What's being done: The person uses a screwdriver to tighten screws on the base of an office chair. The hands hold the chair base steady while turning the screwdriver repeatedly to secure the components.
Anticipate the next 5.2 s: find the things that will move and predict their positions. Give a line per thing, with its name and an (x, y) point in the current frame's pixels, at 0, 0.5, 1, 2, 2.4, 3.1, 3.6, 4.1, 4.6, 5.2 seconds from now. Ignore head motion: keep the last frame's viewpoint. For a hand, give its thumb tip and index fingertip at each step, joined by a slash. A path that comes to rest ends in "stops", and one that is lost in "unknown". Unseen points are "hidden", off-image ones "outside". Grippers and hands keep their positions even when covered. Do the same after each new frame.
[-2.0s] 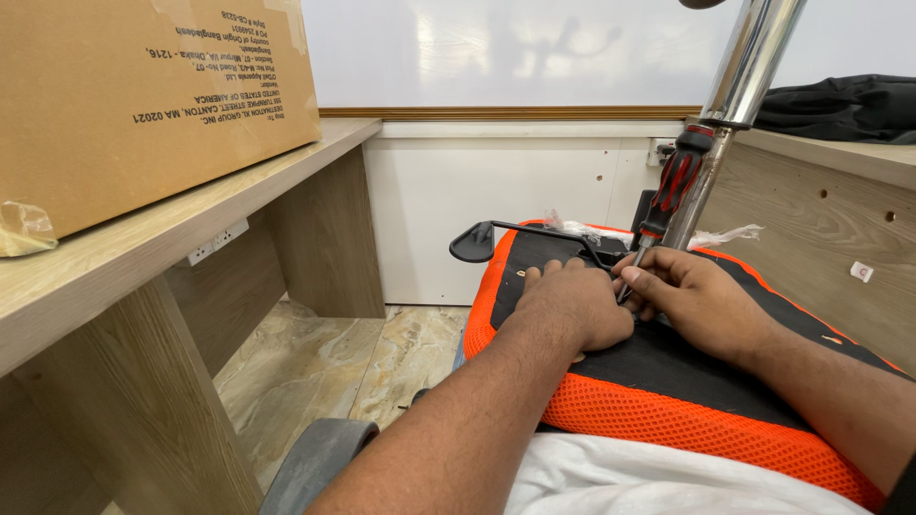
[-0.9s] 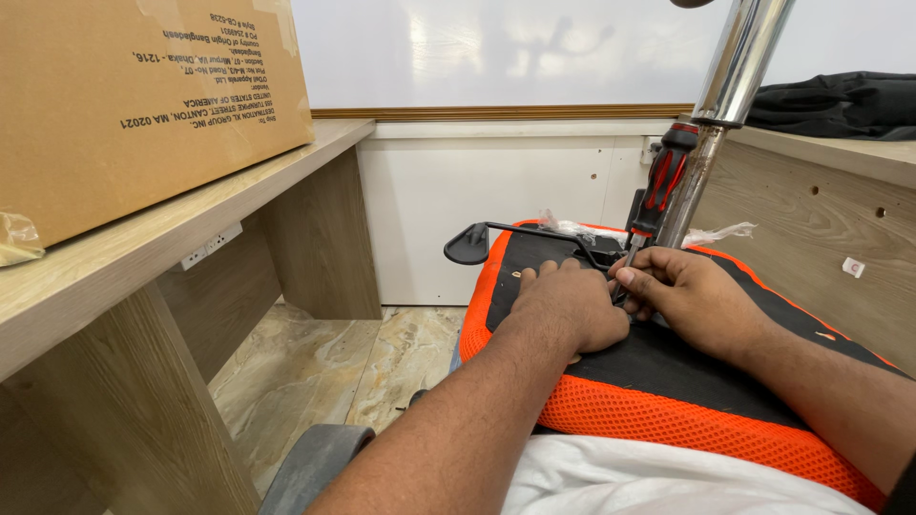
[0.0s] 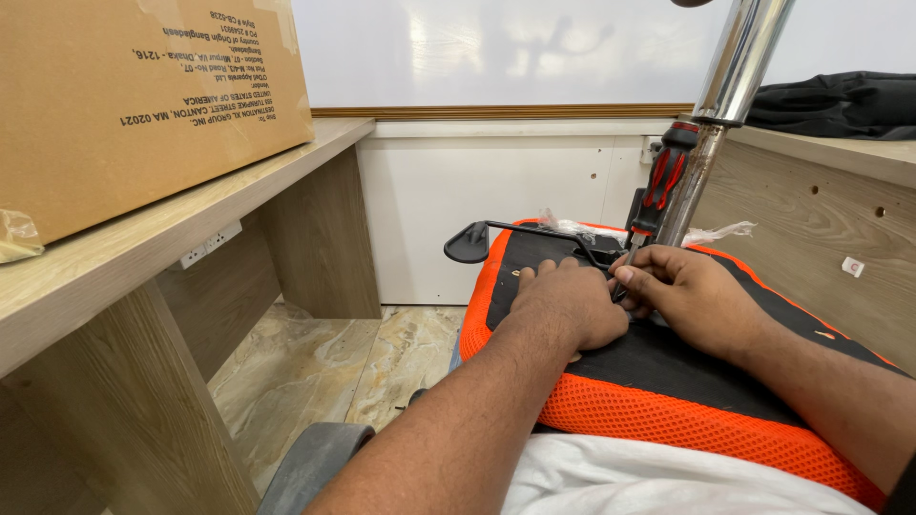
red and black screwdriver: (654, 202) (654, 202) (697, 194) (666, 201) (658, 202) (675, 199) (674, 196) (670, 199) (652, 199) (661, 198)
right hand: (622, 270)/(617, 276) (622, 266)/(620, 278) (649, 243)/(639, 255) (628, 263)/(619, 276) (629, 263)/(614, 268) (652, 227)/(640, 220) (660, 222)/(642, 205) (659, 226)/(647, 210) (648, 225)/(644, 199) (659, 220)/(643, 211)

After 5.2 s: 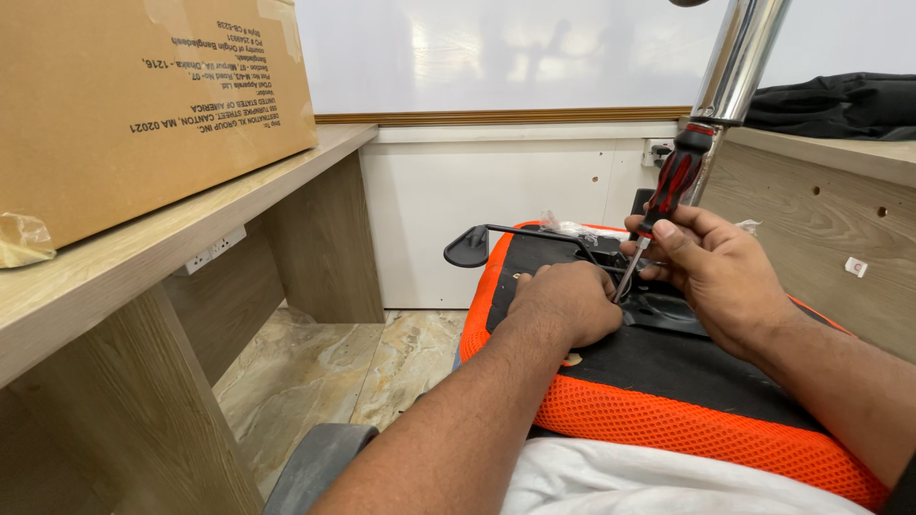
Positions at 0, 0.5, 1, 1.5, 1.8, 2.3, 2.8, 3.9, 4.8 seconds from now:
red and black screwdriver: (664, 200) (671, 203) (679, 201) (641, 259) (629, 262) (630, 265) stops
left hand: (610, 321)/(610, 310) (619, 322)/(606, 312) (614, 321)/(609, 303) (625, 320)/(605, 311) (615, 321)/(614, 313) (612, 319)/(609, 309) (612, 313)/(605, 316) (629, 320)/(608, 311) (625, 321)/(595, 307)
right hand: (662, 222)/(646, 213) (662, 223)/(652, 212) (671, 223)/(658, 207) (650, 254)/(632, 264) (632, 264)/(621, 265) (628, 272)/(616, 276) stops

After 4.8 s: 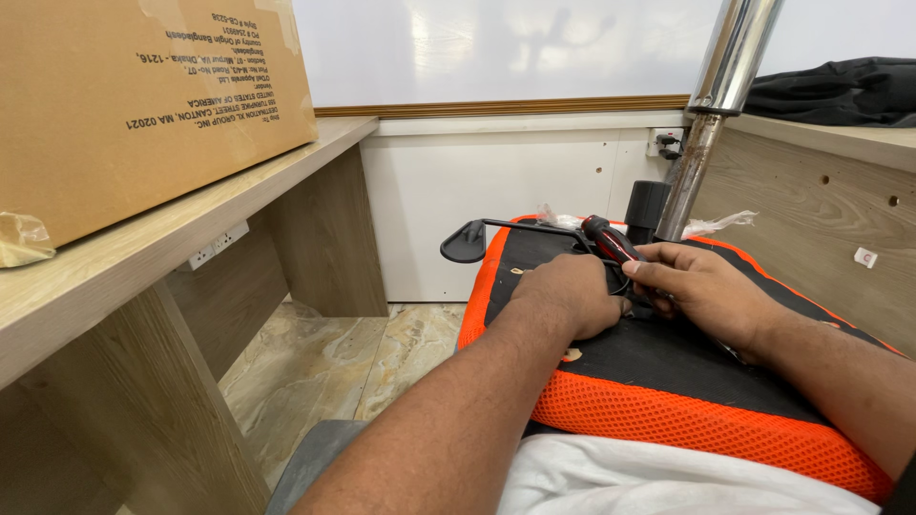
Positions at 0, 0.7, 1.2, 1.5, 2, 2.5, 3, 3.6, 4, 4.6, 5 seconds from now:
red and black screwdriver: (631, 260) (633, 259) (636, 256) (632, 258) (646, 228) (676, 204) (677, 199) (667, 199) (646, 196) (638, 191) (634, 193)
left hand: (625, 313)/(595, 299) (618, 315)/(606, 296) (621, 317)/(595, 306) (611, 306)/(601, 295) (605, 302)/(597, 296) (599, 305)/(601, 297) (592, 290)/(601, 281) (594, 288)/(606, 280) (594, 295)/(603, 281) stops
right hand: (627, 262)/(618, 271) (627, 260)/(621, 270) (635, 252)/(630, 287) (639, 247)/(631, 286) (655, 227)/(629, 229) (664, 211)/(671, 192) (638, 240)/(635, 215) (631, 244)/(634, 211) (629, 239)/(618, 224) (626, 244)/(613, 246) (624, 249)/(616, 244)

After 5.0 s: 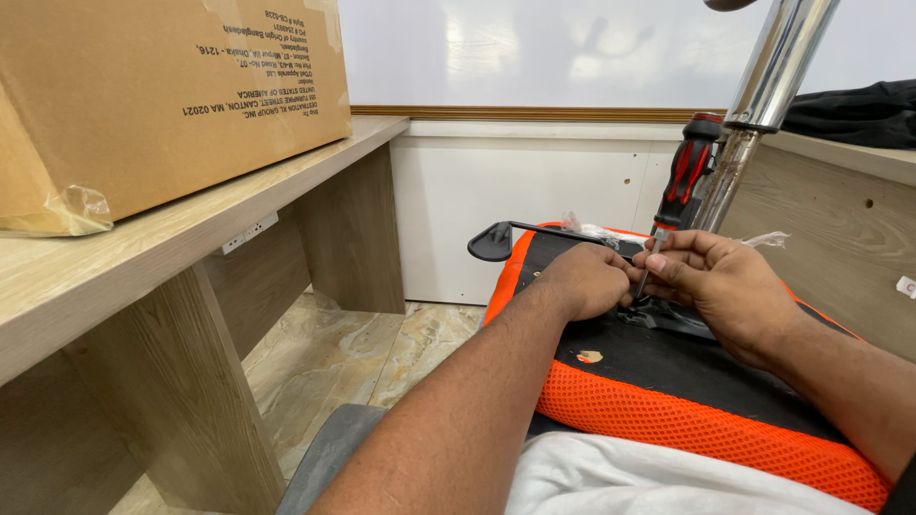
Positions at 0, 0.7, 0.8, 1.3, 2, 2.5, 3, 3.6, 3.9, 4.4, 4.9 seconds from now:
red and black screwdriver: (673, 202) (659, 197) (661, 198) (680, 203) (682, 196) (693, 195) (687, 196) (720, 193) (717, 197) (731, 203) (750, 209)
orange and black office chair: (670, 323) (668, 323) (668, 323) (668, 324) (671, 320) (671, 319) (677, 321) (681, 324) (680, 323) (677, 321) (647, 320)
left hand: (620, 298)/(630, 282) (621, 293)/(628, 282) (621, 287)/(629, 287) (625, 295)/(632, 277) (632, 301)/(639, 282) (634, 309)/(636, 286) (647, 310)/(637, 281) (647, 314)/(619, 302) (646, 312)/(626, 302) (661, 310)/(667, 293) (657, 279)/(683, 263)
right hand: (658, 257)/(649, 252) (653, 253)/(637, 249) (649, 256)/(638, 249) (657, 256)/(644, 255) (661, 250)/(650, 250) (660, 252)/(654, 249) (664, 251)/(649, 251) (691, 243)/(674, 229) (691, 243)/(676, 231) (706, 247)/(690, 239) (726, 250)/(712, 247)

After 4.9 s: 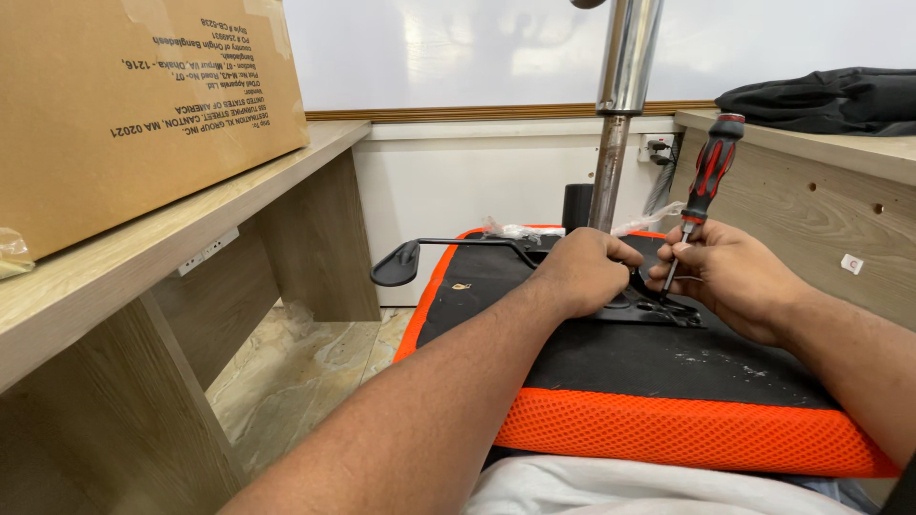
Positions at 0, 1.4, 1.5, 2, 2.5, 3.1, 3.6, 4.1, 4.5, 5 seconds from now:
red and black screwdriver: (698, 202) (675, 211) (671, 208) (669, 207) (673, 211) (665, 213) (659, 215) (660, 214) (654, 214) (664, 215)
orange and black office chair: (608, 318) (553, 284) stops
left hand: (615, 276)/(639, 259) (664, 321)/(640, 317) (667, 319)/(641, 314) (659, 316)/(636, 310) (637, 311)/(645, 305) (643, 306)/(643, 305) (658, 313)/(642, 311) (659, 320)/(643, 309) (622, 313)/(642, 305) (625, 311)/(638, 304)
right hand: (679, 243)/(666, 241) (665, 256)/(649, 257) (663, 257)/(645, 253) (664, 251)/(645, 244) (670, 253)/(651, 245) (663, 257)/(646, 257) (645, 256)/(647, 260) (655, 257)/(647, 261) (654, 254)/(651, 253) (666, 252)/(647, 252)

